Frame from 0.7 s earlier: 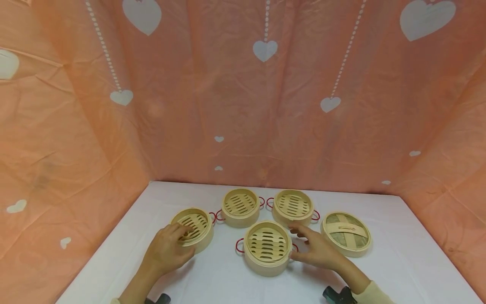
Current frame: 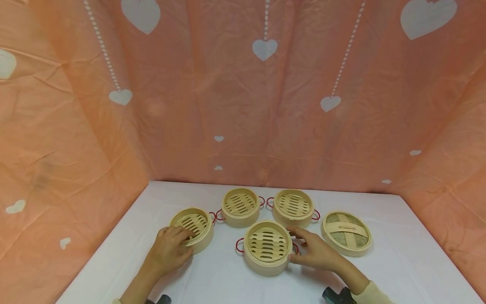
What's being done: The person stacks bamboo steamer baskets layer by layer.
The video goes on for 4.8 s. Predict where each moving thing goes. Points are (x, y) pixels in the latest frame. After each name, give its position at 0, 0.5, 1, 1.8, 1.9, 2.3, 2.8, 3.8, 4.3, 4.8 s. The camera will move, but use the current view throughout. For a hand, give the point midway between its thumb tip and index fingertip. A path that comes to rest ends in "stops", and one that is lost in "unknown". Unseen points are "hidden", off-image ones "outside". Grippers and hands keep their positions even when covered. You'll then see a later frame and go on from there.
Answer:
bamboo steamer basket with red handles: (191, 230) (191, 229) (191, 229) (190, 226) (191, 225) (196, 223) (203, 222) (228, 220) (240, 220) (248, 223)
left hand: (189, 243) (189, 243) (190, 243) (190, 240) (191, 239) (195, 238) (202, 239) (223, 239) (234, 238) (241, 242)

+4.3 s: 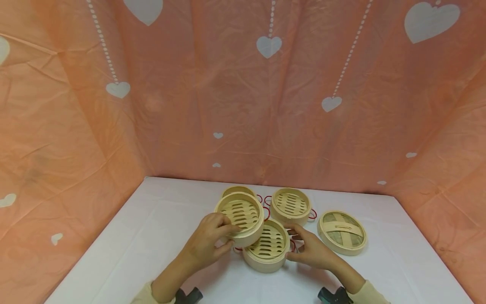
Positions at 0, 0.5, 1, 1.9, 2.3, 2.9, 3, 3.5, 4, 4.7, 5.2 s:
bamboo steamer basket with red handles: (239, 219) (248, 221) (257, 226) (265, 232) stops
left hand: (233, 237) (240, 240) (248, 244) (257, 249) (258, 251) (258, 251) (259, 251) (251, 243) (240, 230) (231, 216) (227, 213)
right hand: (281, 240) (280, 240) (281, 241) (282, 239) (283, 240) (282, 240) (282, 239) (280, 232) stops

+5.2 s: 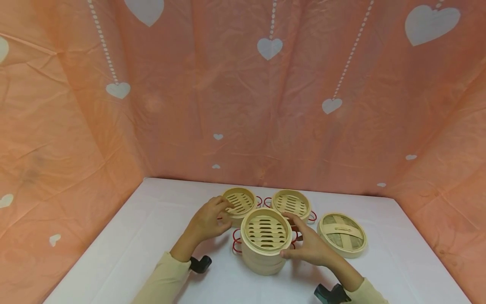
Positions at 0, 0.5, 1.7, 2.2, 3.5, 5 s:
bamboo steamer basket with red handles: (239, 204) (239, 204) (239, 204) (238, 204) (231, 205) (222, 194)
left hand: (227, 214) (231, 214) (231, 217) (231, 219) (224, 219) (216, 209)

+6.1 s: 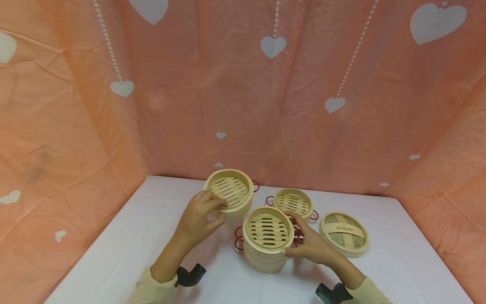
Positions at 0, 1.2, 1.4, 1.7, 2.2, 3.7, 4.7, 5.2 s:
bamboo steamer basket with red handles: (229, 193) (252, 206) (256, 208) (263, 214) (267, 218) (270, 223) stops
left hand: (221, 212) (242, 224) (246, 226) (251, 231) (256, 235) (260, 238) (258, 238) (249, 219)
right hand: (279, 231) (279, 231) (280, 230) (282, 233) (283, 231) (282, 232) (283, 232) (297, 232)

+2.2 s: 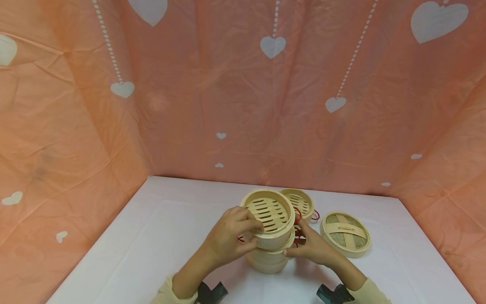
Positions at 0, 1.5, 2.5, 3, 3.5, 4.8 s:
left hand: (257, 235) (260, 238) (259, 238) (250, 220) (250, 219) (254, 220)
right hand: (284, 231) (282, 233) (283, 232) (298, 232) (301, 217) (290, 217)

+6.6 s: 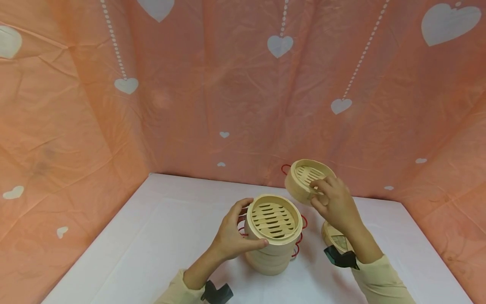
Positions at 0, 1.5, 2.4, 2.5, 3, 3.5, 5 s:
bamboo steamer basket with red handles: (310, 182) (292, 188) (277, 205) (277, 207) (276, 210) stops
left hand: (258, 220) (256, 221) (254, 222) (254, 223) (255, 223) (254, 222) (246, 211)
right hand: (310, 193) (297, 202) (284, 221) (283, 222) (282, 225) (280, 227) (308, 205)

